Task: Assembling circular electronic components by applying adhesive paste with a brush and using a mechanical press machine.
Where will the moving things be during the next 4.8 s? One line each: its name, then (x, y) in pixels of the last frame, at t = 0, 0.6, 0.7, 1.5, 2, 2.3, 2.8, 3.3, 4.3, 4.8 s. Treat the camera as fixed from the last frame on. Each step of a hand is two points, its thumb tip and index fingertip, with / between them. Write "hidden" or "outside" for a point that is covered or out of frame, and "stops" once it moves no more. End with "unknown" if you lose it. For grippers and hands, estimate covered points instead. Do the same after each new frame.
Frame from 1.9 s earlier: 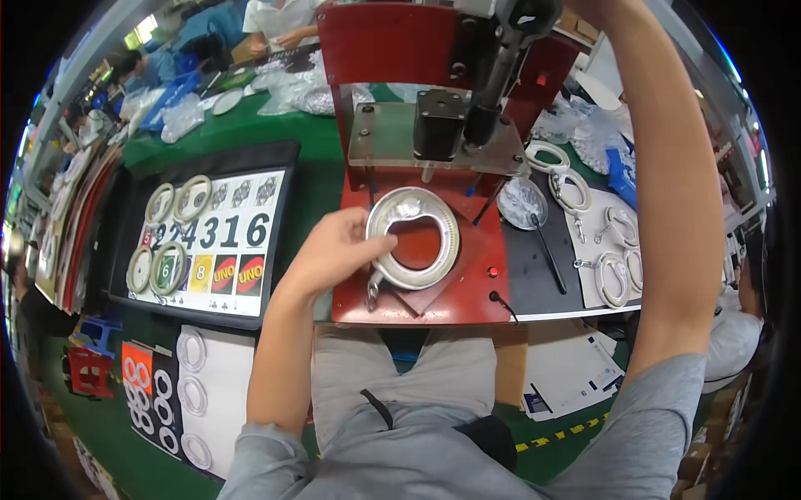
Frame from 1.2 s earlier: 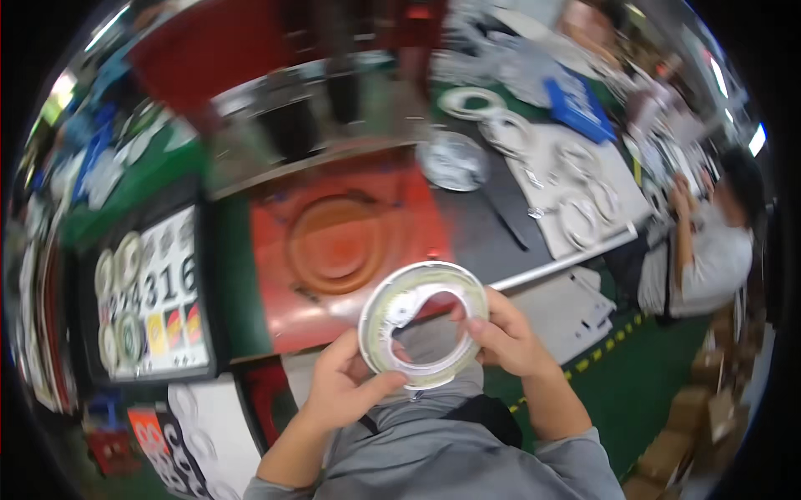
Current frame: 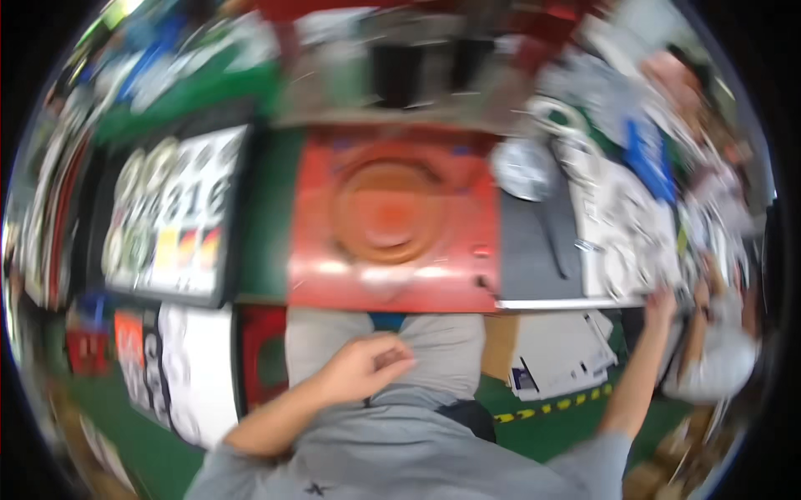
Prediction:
white plastic ring housing: (156, 390) (156, 390) (156, 390) (172, 378) (116, 256) (362, 245) (380, 216) stops
beige toothed ring with metal clasp: (114, 260) (114, 260) (114, 260) (114, 260) (114, 260) (114, 260) (114, 260) (139, 245) (420, 351) (395, 325)
left hand: (404, 366)/(400, 361) (390, 365)/(399, 360) (370, 367)/(376, 362) (186, 372)/(177, 379) (171, 310)/(148, 294) (348, 279)/(368, 251) (211, 228)/(206, 208) (125, 259)/(120, 258) (353, 372)/(357, 345) (344, 337)/(341, 308)
right hand: (648, 277)/(641, 274) (415, 396)/(391, 378) (396, 393)/(373, 376) (396, 348)/(388, 346) (390, 363)/(380, 354) (414, 355)/(409, 340) (390, 310)/(391, 248) (375, 372)/(360, 356) (418, 363)/(447, 336) (524, 241)/(526, 232)

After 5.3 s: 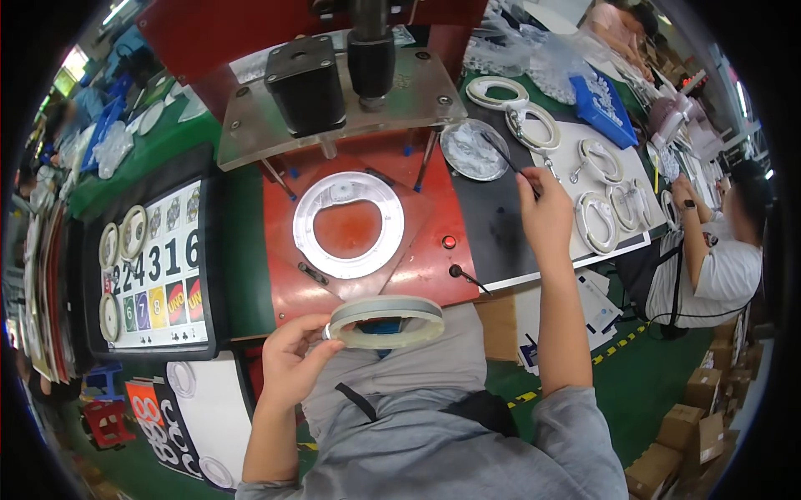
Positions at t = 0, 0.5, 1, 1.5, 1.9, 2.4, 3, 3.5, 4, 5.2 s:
beige toothed ring with metal clasp: (386, 322) (386, 333) (412, 371) (393, 402) (398, 409) (389, 389) (347, 351) (355, 272) (328, 212) (331, 206)
black paste brush: (511, 162) (515, 159) (491, 291) (412, 332) (475, 384) (471, 367) (514, 197) (479, 227) stops
left hand: (340, 345)/(333, 318) (338, 352)/(332, 324) (333, 362)/(343, 336) (306, 374)/(313, 356) (345, 416)/(355, 399) (341, 415)/(353, 406) (290, 365)/(284, 337) (311, 286)/(291, 271) (319, 234)/(309, 236) (380, 227)/(348, 195)
right hand: (522, 178)/(527, 176) (530, 173)/(529, 173) (524, 309)/(513, 286) (478, 342)/(464, 322) (547, 393)/(530, 371) (529, 337)/(510, 336) (523, 216)/(527, 206) (347, 333)/(348, 302) (368, 248)/(367, 228) (631, 112)/(627, 97)

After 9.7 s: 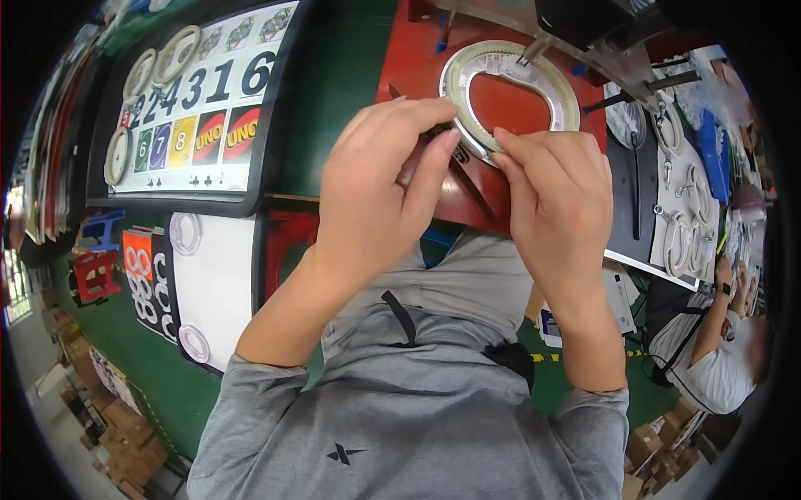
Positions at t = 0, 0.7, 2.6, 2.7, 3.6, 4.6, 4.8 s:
white plastic ring housing: (508, 104) (508, 104) (508, 199) (502, 212) (700, 284) hidden hidden
beige toothed ring with metal clasp: (511, 102) (513, 104) (499, 193) (497, 207) (700, 284) hidden hidden
left hand: (445, 142)/(448, 114) (461, 86)/(474, 64) (448, 234)/(454, 184) (440, 255)/(452, 197) (476, 314)/(475, 308) (334, 220)/(336, 216) (235, 246)/(230, 244)

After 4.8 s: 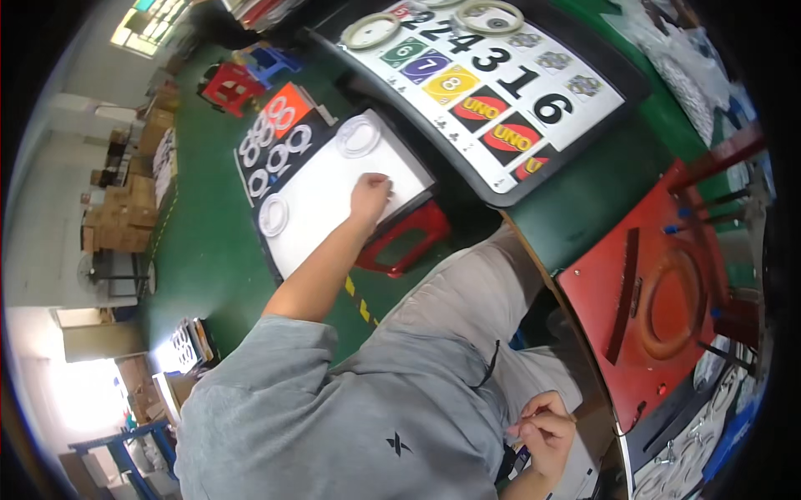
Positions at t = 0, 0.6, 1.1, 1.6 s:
white plastic ring housing: (273, 215) (284, 211) (293, 167) (684, 345)
left hand: (386, 186)/(382, 181) (306, 222)/(290, 217) (277, 154)/(287, 162) (600, 352)/(631, 329)
right hand: (522, 430)/(516, 425) (530, 394)/(529, 388) (531, 397)/(535, 388) (547, 415)/(551, 406)

